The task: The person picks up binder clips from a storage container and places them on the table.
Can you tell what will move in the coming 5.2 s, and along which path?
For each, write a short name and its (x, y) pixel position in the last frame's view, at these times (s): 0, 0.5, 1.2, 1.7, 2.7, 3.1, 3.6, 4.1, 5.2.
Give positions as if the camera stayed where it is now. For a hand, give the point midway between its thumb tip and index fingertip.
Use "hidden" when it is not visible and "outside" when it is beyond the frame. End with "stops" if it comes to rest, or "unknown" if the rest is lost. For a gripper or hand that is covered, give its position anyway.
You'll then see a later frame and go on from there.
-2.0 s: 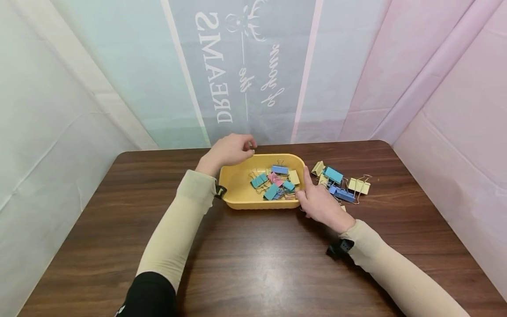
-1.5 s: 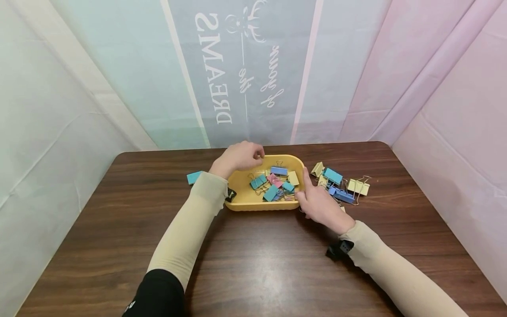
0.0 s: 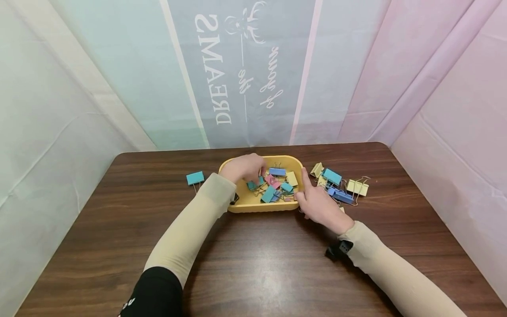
teal binder clip: (255, 184) (252, 169) (201, 166) (179, 189) stops
left hand: (263, 181) (260, 168) (203, 167) (183, 186) (208, 171) (244, 169) (277, 171) (286, 170) (280, 167)

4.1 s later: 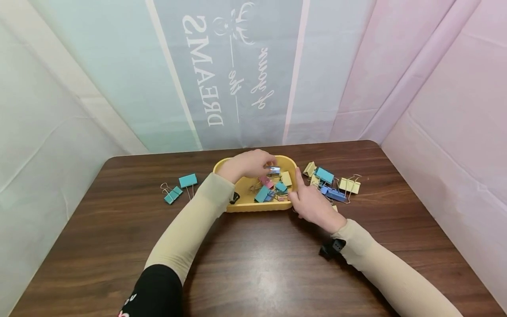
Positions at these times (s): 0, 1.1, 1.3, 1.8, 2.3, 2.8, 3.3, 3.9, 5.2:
blue binder clip: (274, 170) (276, 170) (267, 167) (209, 176) (190, 193) (191, 198) stops
left hand: (278, 170) (273, 167) (264, 163) (209, 168) (187, 188) (186, 186) (207, 174) (258, 163) (268, 182)

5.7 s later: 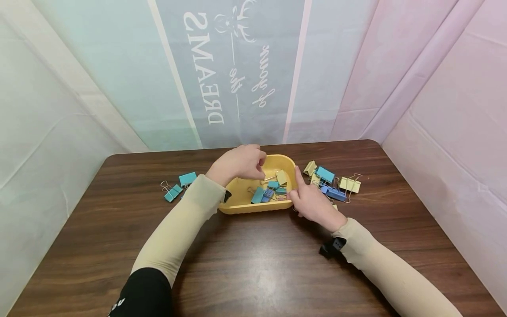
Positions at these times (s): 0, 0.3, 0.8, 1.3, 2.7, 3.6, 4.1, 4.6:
pink binder clip: (259, 167) (250, 164) (213, 164) hidden (178, 190) stops
left hand: (262, 172) (255, 169) (219, 170) (190, 180) (187, 176) (244, 162) (259, 167) (257, 179)

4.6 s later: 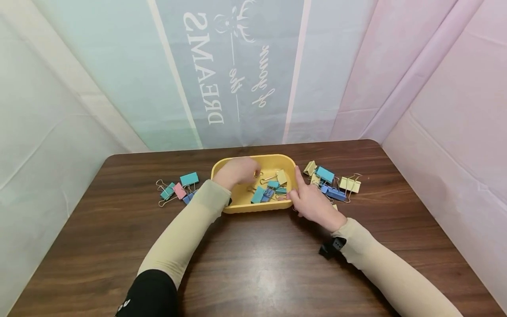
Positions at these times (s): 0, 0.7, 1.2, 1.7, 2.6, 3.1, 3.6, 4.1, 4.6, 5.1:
small yellow binder clip: hidden hidden (248, 164) (214, 176) (171, 201) (172, 205) stops
left hand: (257, 179) (254, 179) (252, 170) (218, 180) (170, 204) (169, 205) (197, 188) (242, 182) (262, 190) (263, 196)

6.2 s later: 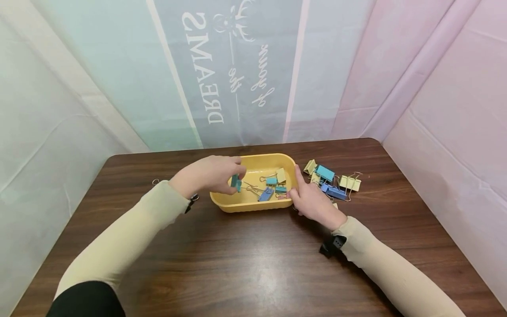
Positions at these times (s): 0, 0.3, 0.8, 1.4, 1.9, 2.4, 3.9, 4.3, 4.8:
teal binder clip: (236, 182) (212, 183) (178, 203) (171, 213) stops
blue binder clip: (266, 195) (266, 195) (266, 195) (266, 195) (266, 195) (266, 195) (266, 195) (266, 194) (255, 191)
left hand: (238, 187) (215, 189) (180, 208) (171, 220) (171, 217) (198, 197) (271, 197) (268, 196) (258, 195)

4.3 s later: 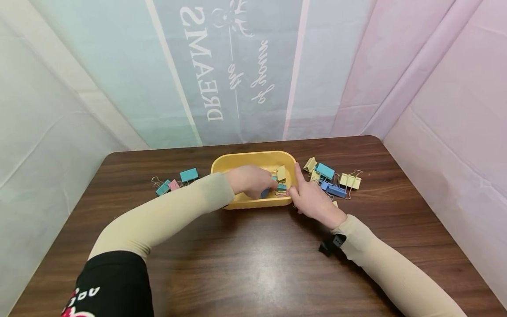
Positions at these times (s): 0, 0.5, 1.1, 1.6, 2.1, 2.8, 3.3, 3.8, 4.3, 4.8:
blue binder clip: (265, 192) (255, 189) (240, 182) (210, 173) (170, 181) (167, 190) stops
small teal binder clip: (274, 178) (265, 184) (259, 182) stops
left hand: (268, 194) (258, 193) (243, 188) (215, 179) (175, 185) (170, 193) (175, 180) (215, 166) (257, 161) (268, 175)

